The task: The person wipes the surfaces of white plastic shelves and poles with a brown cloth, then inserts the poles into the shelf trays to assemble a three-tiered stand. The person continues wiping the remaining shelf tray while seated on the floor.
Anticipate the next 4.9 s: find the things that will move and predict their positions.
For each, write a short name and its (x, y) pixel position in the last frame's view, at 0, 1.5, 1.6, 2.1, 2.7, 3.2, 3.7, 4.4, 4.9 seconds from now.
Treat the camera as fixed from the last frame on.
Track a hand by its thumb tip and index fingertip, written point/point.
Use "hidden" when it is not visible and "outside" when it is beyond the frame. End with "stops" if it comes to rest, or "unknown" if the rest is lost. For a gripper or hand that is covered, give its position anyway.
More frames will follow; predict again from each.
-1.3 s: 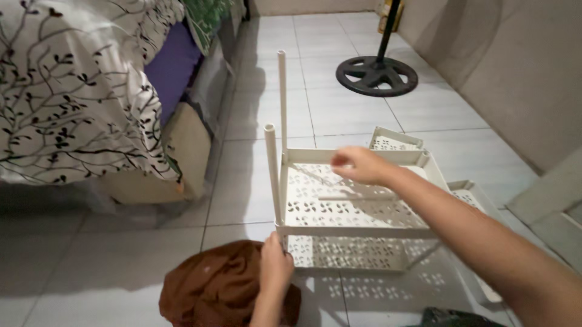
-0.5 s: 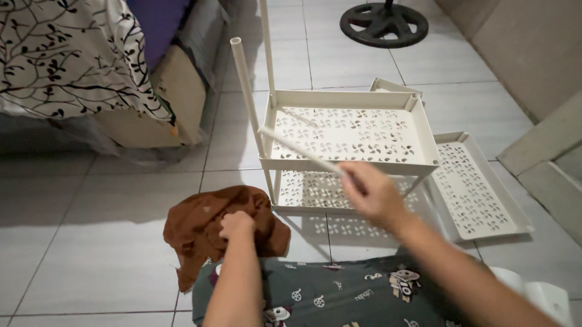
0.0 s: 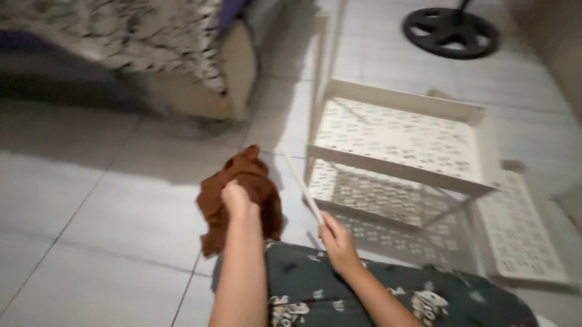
brown cloth: (238, 200) (254, 195) (256, 196) (256, 196) (261, 196) (264, 200) (276, 216) (313, 212) (420, 170)
white plastic pole: (305, 189) (286, 207) (288, 206) (282, 201) (260, 184) (262, 177) (426, 228) (456, 218) (482, 210)
white tiered shelf stand: (396, 150) (396, 150) (396, 150) (396, 150) (396, 150) (396, 150) (396, 150) (417, 161) (389, 156)
left hand: (237, 181)/(241, 176) (246, 169)/(258, 170) (250, 168)/(259, 168) (247, 169)/(260, 175) (253, 171)/(266, 178) (251, 173)/(268, 181) (250, 175)/(248, 182) (273, 163)/(281, 136) (452, 109)/(459, 103)
right hand: (321, 226)/(317, 211) (324, 234)/(322, 247) (325, 230)/(324, 248) (318, 232)/(319, 245) (300, 214)/(299, 226) (306, 219)/(302, 226) (483, 265)/(471, 258) (506, 187)/(510, 182) (475, 201)/(467, 185)

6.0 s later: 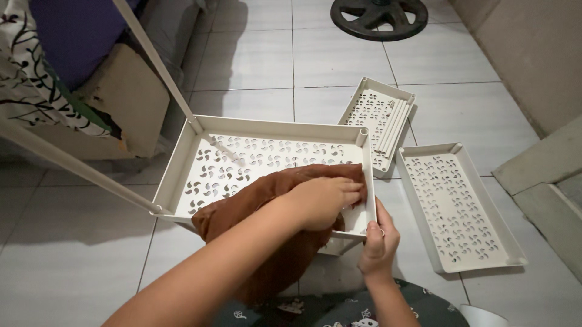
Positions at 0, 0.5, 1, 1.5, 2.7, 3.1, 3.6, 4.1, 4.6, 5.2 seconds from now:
brown cloth: (273, 213) (274, 201) (265, 204) (257, 213) (247, 242) (225, 252) (127, 290) (189, 238) (202, 271) (177, 274)
white plastic pole: (381, 233) (379, 239) (377, 245) (384, 250) (298, 233) (285, 235) (181, 289) hidden hidden (262, 297)
white tiered shelf stand: (268, 182) (264, 181) (267, 189) (274, 187) (260, 195) stops
left hand: (336, 217)/(357, 196) (353, 177)/(361, 161) (329, 171)/(332, 147) (319, 182)/(324, 162) (222, 302)/(215, 254) (129, 271)/(145, 259) (81, 264)/(97, 259) (193, 288)/(169, 249) (159, 271)/(180, 244) (160, 283)/(159, 252)
right hand: (373, 222)/(372, 197) (371, 228)/(377, 193) (368, 230)/(368, 213) (375, 235)/(375, 218) (265, 202)/(259, 180) (250, 208)/(247, 186) outside/(147, 260) (177, 251)/(181, 248) (185, 251)/(193, 252) (174, 311)/(180, 283)

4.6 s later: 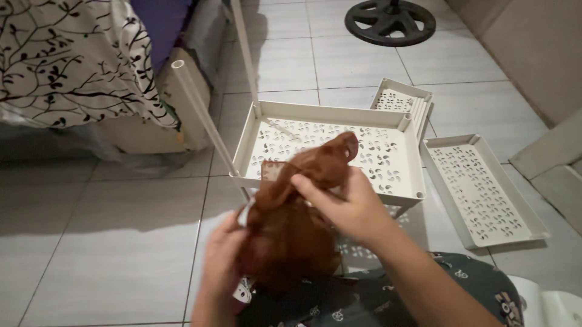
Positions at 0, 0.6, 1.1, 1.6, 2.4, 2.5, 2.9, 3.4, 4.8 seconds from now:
brown cloth: (296, 218) (278, 218) (314, 215) (217, 214) (179, 302) (178, 295) (195, 283) (306, 203) (271, 218)
white plastic pole: hidden (348, 238) (366, 231) (391, 222) (357, 212) (354, 211) (456, 181) hidden hidden
white tiered shelf stand: (329, 162) (329, 162) (329, 162) (329, 162) (329, 162) (329, 162) (329, 162) (314, 166) (332, 165)
left hand: (252, 224)/(261, 206) (270, 222)/(266, 199) (287, 249)/(280, 214) (68, 229)/(89, 206) (336, 281)/(339, 223) (335, 262)/(338, 217) (281, 155)/(289, 136) (343, 133)/(347, 133) (368, 146)/(365, 139)
right hand: (298, 190)/(298, 195) (278, 249)/(276, 230) (321, 178)/(321, 189) (387, 158)/(382, 160) (336, 240)/(327, 235) (342, 227)/(338, 223) (413, 151)/(414, 141) (393, 155)/(401, 135) (412, 162)/(419, 140)

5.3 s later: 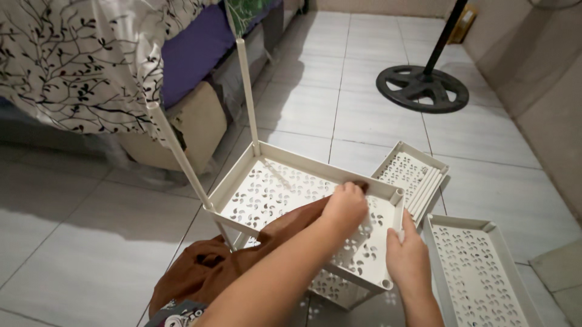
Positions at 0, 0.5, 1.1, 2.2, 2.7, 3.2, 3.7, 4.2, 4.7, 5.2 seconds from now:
brown cloth: (236, 254) (221, 249) (216, 249) (233, 262) (237, 255) (210, 256) (238, 261) (237, 264) (208, 263) (237, 266)
left hand: (355, 209)/(354, 202) (272, 173)/(272, 168) (268, 166)/(267, 161) (260, 189)/(257, 185) (363, 246)/(333, 221) (311, 211)/(289, 195) (289, 203)/(278, 174) (252, 208)/(236, 213) (286, 229)/(255, 237) (261, 223)/(242, 231)

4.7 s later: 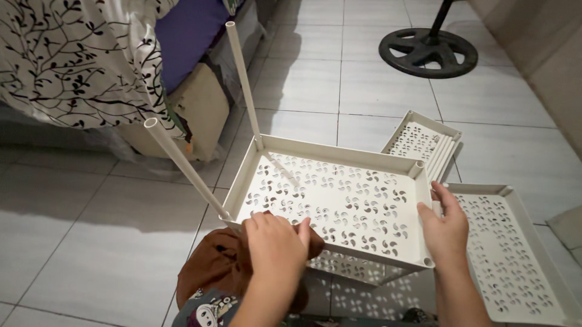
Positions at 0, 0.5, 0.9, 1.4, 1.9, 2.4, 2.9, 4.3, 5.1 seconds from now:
brown cloth: (232, 263) (261, 262) (232, 265) (256, 263) (221, 266) (224, 268) (231, 281) (284, 264) (277, 265)
white plastic pole: hidden hidden (358, 243) (462, 247) (409, 240) (457, 139) (438, 181) (443, 187) (448, 184)
white tiered shelf stand: (329, 207) (334, 205) (333, 207) (326, 205) (319, 201) (320, 208) (326, 211) (326, 205) (328, 204)
left hand: (307, 220)/(275, 231) (280, 216)/(261, 226) (278, 217)/(280, 209) (255, 225)/(259, 209) (261, 238)/(262, 222) (267, 226)/(265, 222) (331, 243)/(301, 253) (373, 184)/(386, 177) (405, 222)/(412, 211)
right hand: (421, 205)/(435, 185) (421, 204)/(429, 185) (421, 206)/(429, 187) (403, 201)/(411, 187) (325, 263)/(334, 246) (436, 155)/(433, 137) (420, 195)/(429, 189) (429, 191)/(430, 189) (432, 190)/(431, 188)

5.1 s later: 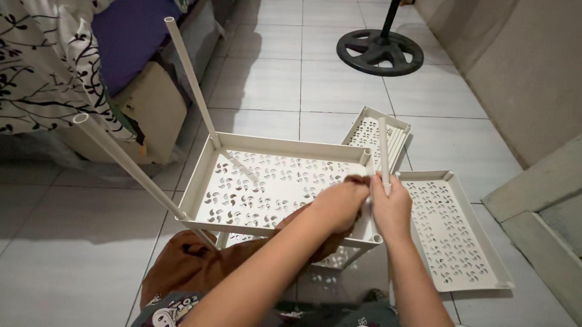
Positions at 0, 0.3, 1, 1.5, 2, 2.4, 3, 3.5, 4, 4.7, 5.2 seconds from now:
brown cloth: (232, 259) (226, 258) (223, 258) (217, 258) (236, 242) (238, 240) (210, 265) (206, 264) (227, 268) (210, 269) (216, 265)
white tiered shelf stand: (282, 195) (281, 195) (283, 196) (283, 194) (288, 196) (289, 195) (288, 200) (289, 200) (289, 199) (295, 197) (296, 198)
left hand: (353, 208)/(359, 198) (354, 210)/(359, 202) (358, 201)/(365, 192) (331, 184)/(335, 168) (232, 162)/(230, 148) (239, 160)/(237, 148) (314, 208)/(288, 213) (302, 199)/(272, 201) (356, 239)/(315, 246) (212, 203)/(210, 196) (202, 222)/(210, 212)
right hand: (375, 178)/(375, 176) (373, 177)/(375, 176) (374, 179)/(376, 178) (374, 179)/(377, 177) (374, 182)/(377, 177) (364, 187)/(378, 179) (372, 189)/(380, 180) stops

